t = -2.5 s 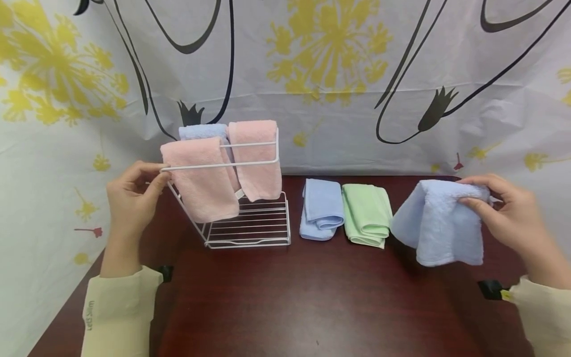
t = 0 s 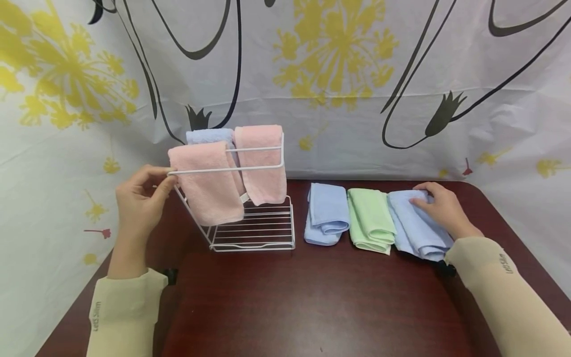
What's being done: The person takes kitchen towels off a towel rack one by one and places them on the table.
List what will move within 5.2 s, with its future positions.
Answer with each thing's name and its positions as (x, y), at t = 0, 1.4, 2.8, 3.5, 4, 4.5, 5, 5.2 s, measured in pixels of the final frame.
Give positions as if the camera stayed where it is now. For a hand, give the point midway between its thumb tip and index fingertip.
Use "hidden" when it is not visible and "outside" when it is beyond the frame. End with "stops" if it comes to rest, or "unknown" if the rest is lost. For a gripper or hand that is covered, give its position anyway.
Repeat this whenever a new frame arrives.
right hand: (418, 195) (423, 185) (296, 129) (231, 137) (223, 150) (217, 154) stops

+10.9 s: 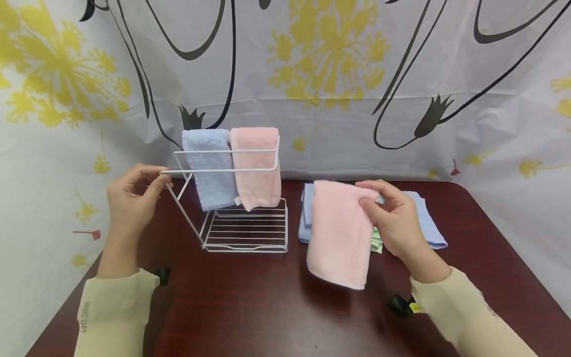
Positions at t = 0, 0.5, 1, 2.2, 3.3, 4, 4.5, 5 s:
pink towel: (341, 233) (332, 267) (327, 263) stops
right hand: (362, 193) (347, 221) (341, 222) (338, 226) (333, 179) (291, 135) (274, 132) (265, 132)

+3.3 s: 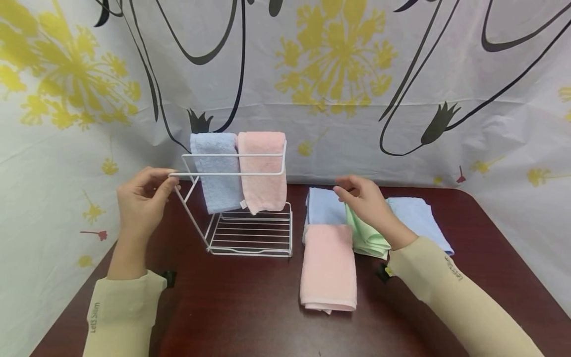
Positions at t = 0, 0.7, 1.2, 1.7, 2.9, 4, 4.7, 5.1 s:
pink towel with white tag: (262, 172) (262, 172) (262, 171) (263, 168) (264, 153) (304, 109) (354, 125) (373, 154)
right hand: (339, 184) (298, 140) (281, 136) (272, 136) (277, 126) (336, 104) (388, 119) (403, 145)

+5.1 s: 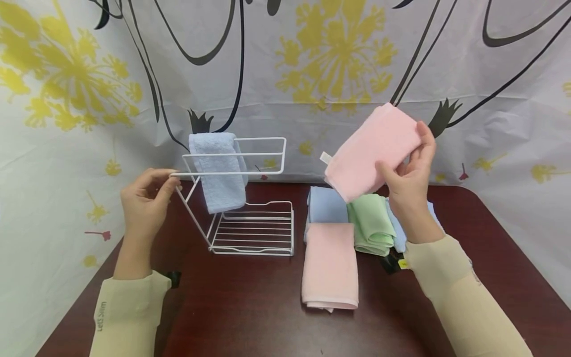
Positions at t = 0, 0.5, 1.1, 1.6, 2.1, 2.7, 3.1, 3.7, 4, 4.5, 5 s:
pink towel with white tag: (373, 152) (387, 184) (383, 226) (387, 256) (379, 264) (378, 265) (378, 266) (377, 272) stops
right hand: (403, 142) (405, 174) (402, 211) (399, 237) (391, 246) (387, 248) (391, 248) (409, 239) (406, 229) (383, 207) (356, 183)

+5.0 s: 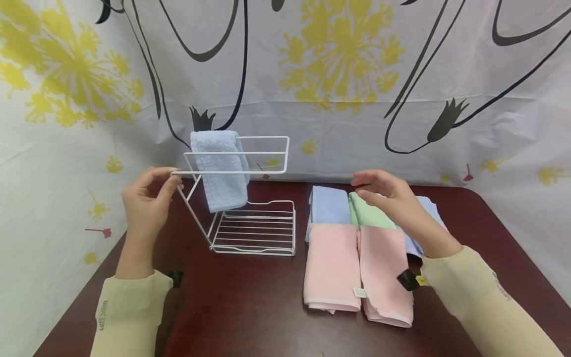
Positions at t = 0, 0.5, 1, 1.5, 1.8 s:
right hand: (360, 183) (322, 153) (285, 130) (252, 126) (239, 128)

